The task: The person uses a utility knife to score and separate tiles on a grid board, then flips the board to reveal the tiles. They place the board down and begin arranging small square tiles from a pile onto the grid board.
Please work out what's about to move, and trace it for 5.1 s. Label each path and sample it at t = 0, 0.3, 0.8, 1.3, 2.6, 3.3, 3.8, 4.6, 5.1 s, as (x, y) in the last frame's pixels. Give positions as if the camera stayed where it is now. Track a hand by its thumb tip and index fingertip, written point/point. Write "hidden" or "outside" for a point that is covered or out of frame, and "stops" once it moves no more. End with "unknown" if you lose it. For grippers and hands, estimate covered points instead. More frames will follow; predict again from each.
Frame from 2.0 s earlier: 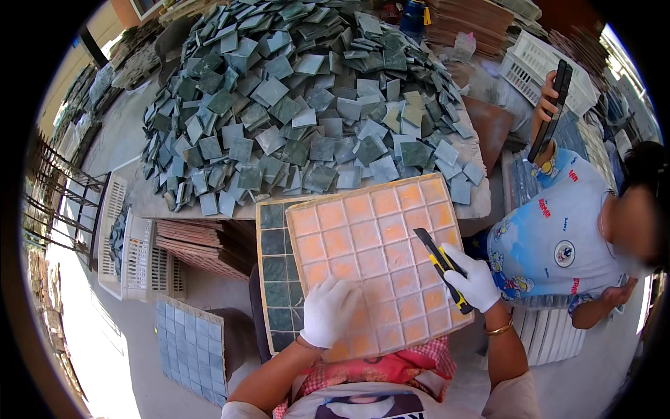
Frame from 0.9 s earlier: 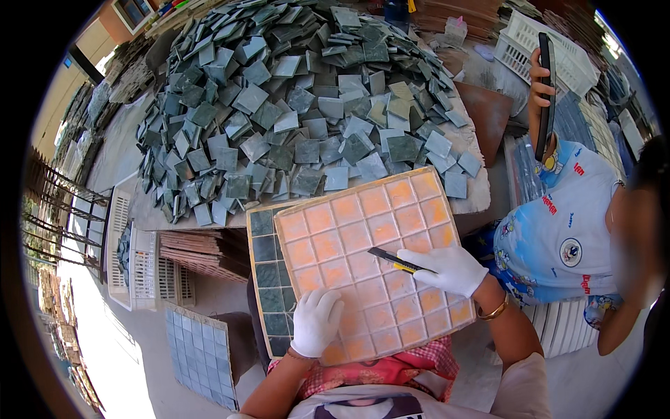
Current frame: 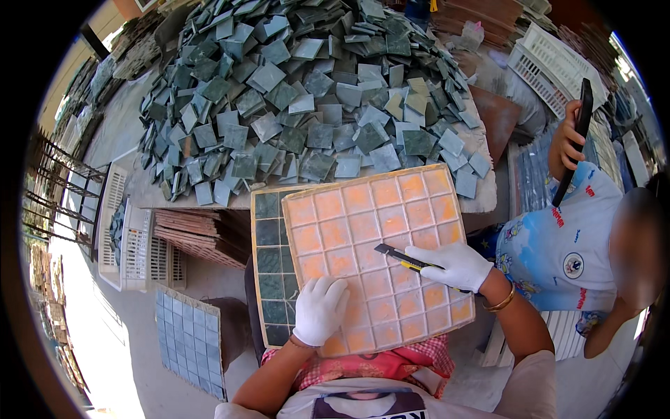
black and yellow utility knife: (418, 265) (440, 258) (438, 285) (429, 285) (424, 321) (421, 325) (428, 344) (427, 270) (437, 216)
right hand: (424, 273)/(408, 251) (444, 267)/(438, 239) (440, 295)/(443, 266) (431, 295)/(435, 266) (429, 333)/(420, 308) (431, 335)/(420, 311) (429, 355)/(420, 333) (429, 279)/(422, 249) (439, 227)/(435, 195)

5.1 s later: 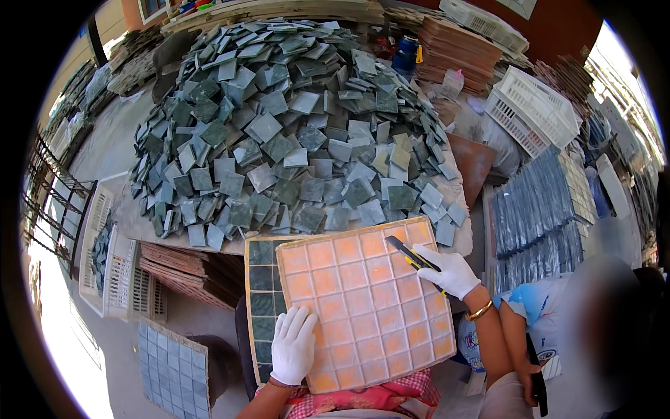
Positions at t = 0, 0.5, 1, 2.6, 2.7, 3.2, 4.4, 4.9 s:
orange grid board: (366, 307) (367, 305) (369, 305) (345, 296) stops
black and yellow utility knife: (418, 262) (432, 253) (465, 319) (363, 306) (359, 313) (363, 310) (330, 329) (331, 328)
left hand: (309, 335)/(313, 318) (309, 335)/(313, 317) (319, 258)/(319, 240) (294, 349)/(295, 347) (298, 349)/(299, 345) (299, 349)/(302, 344) stops
right hand: (420, 272)/(416, 243) (431, 261)/(435, 232) (465, 314)/(465, 306) (363, 313)/(365, 280) (356, 316)/(361, 284) (357, 311)/(362, 280) (325, 332)/(331, 302) (326, 330)/(330, 300)

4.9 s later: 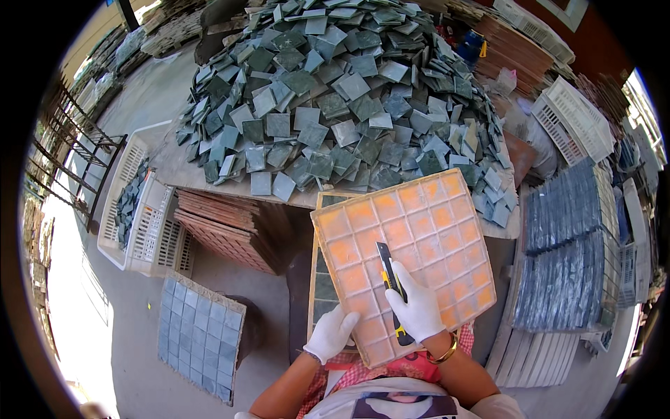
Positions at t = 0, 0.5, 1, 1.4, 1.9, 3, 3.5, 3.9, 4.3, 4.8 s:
black and yellow utility knife: (394, 291) (390, 298) (392, 297) (389, 300) (389, 302) (392, 287) (373, 304) (383, 290) (376, 307) (372, 301)
right hand: (388, 293)/(396, 263) (385, 301)/(393, 270) (387, 301)/(394, 272) (385, 305)/(392, 276) (384, 307)/(392, 276) (385, 290)/(391, 259) (370, 307)/(377, 276) (380, 296)/(378, 265) (372, 308)/(372, 276) (364, 304)/(365, 272)

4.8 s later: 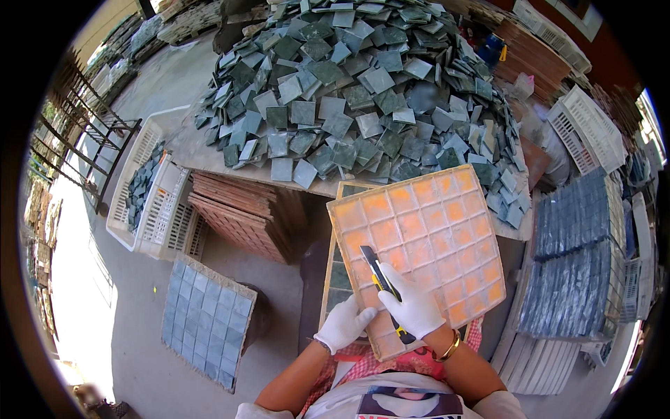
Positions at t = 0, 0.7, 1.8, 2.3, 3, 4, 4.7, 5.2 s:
black and yellow utility knife: (386, 291) (379, 301) (389, 253) (378, 264) (369, 263) (374, 265) (402, 272) (417, 256)
left hand: (374, 308)/(367, 303) (375, 310)/(369, 300) (376, 310)/(369, 300) (376, 311)/(364, 304) (376, 310)/(367, 306) (375, 308)/(366, 306) (351, 264)/(339, 263) (335, 231)/(330, 225)
right hand: (378, 294)/(381, 262) (376, 300)/(375, 268) (388, 255)/(386, 225) (374, 267)/(375, 238) (367, 264)/(367, 234) (367, 267)/(370, 236) (399, 270)/(405, 242) (412, 254)/(420, 225)

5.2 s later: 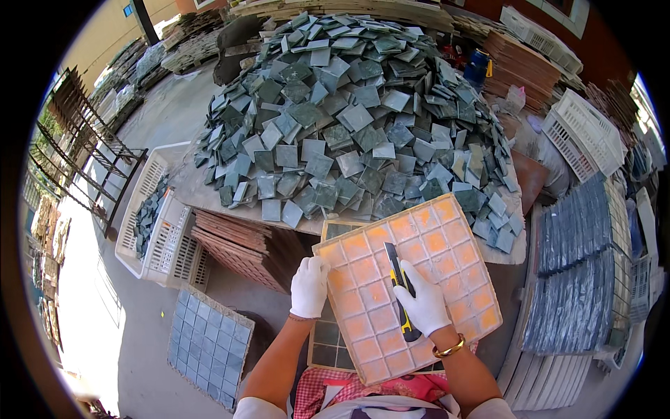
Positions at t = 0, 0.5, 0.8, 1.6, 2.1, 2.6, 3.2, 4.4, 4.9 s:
black and yellow utility knife: (402, 289) (409, 279) (401, 287) (386, 304) (392, 282) (387, 284) (427, 320) (417, 324) (400, 328)
left hand: (324, 266)/(319, 261) (331, 273)/(326, 271) (330, 270)/(324, 271) (328, 269)/(323, 270) (328, 266)/(322, 268) (325, 265)/(320, 266) (385, 259)/(364, 253) (354, 344)/(327, 314) (364, 355)/(334, 323)
right hand: (398, 287)/(405, 259) (403, 278)/(407, 252) (396, 284)/(401, 258) (386, 300)/(393, 273) (387, 281)/(385, 257) (377, 286)/(380, 260) (423, 320)/(431, 292) (416, 331)/(416, 301) (396, 333)/(398, 305)

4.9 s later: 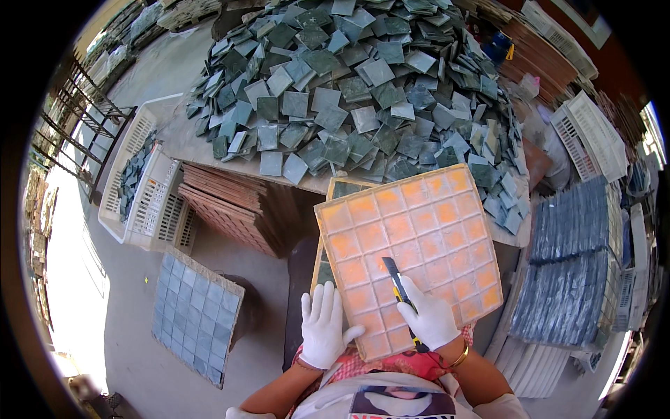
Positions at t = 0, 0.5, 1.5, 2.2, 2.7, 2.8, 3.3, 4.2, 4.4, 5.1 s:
black and yellow utility knife: (404, 301) (407, 302) (417, 316) (387, 306) (378, 314) (375, 323) (377, 319) (411, 321) (403, 321) (420, 329)
left hand: (364, 328)/(334, 291) (365, 327)/(335, 291) (386, 296)/(365, 282) (345, 315)/(336, 314) (353, 324)/(347, 317) (353, 324)/(347, 316) (353, 324)/(347, 317) (350, 289)/(350, 287) (305, 286)/(303, 275) (340, 298)/(330, 300)
right hand: (400, 306)/(404, 276) (400, 308)/(407, 278) (414, 319)/(424, 289) (383, 313)/(385, 283) (371, 319)/(377, 289) (373, 324)/(378, 294) (369, 323)/(375, 292) (407, 327)/(418, 297) (399, 326)/(407, 295) (416, 334)/(421, 305)

